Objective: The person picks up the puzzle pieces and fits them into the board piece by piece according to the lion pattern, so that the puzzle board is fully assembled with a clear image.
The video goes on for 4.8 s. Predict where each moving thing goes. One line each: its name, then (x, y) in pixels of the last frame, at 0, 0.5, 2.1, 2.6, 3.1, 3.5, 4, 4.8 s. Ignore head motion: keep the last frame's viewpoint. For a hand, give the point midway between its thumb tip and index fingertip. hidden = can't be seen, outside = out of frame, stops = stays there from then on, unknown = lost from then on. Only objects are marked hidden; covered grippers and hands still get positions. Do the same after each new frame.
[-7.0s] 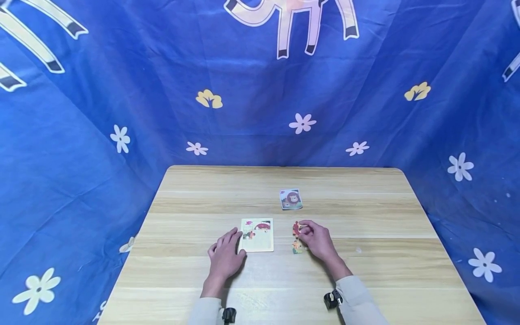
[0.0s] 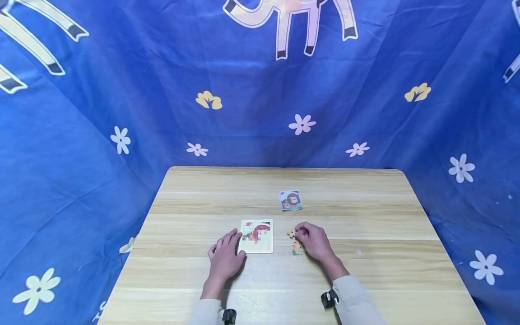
yellow lion face puzzle piece: (293, 234) (283, 234) (263, 234) stops
right hand: (283, 233) (273, 233) (253, 234) (251, 237) (266, 242) (272, 244) (282, 247) (283, 253)

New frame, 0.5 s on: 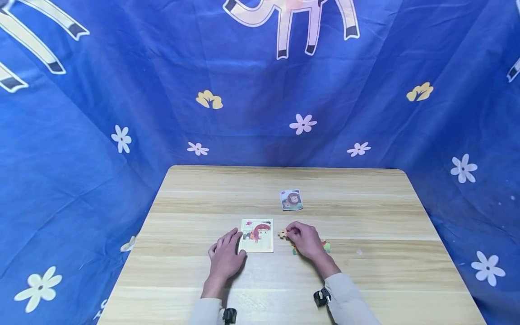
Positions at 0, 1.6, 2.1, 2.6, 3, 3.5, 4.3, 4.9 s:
yellow lion face puzzle piece: (284, 234) (264, 233) stops
right hand: (273, 233) (254, 234) (251, 236) (266, 242) (272, 244) (282, 247) stops

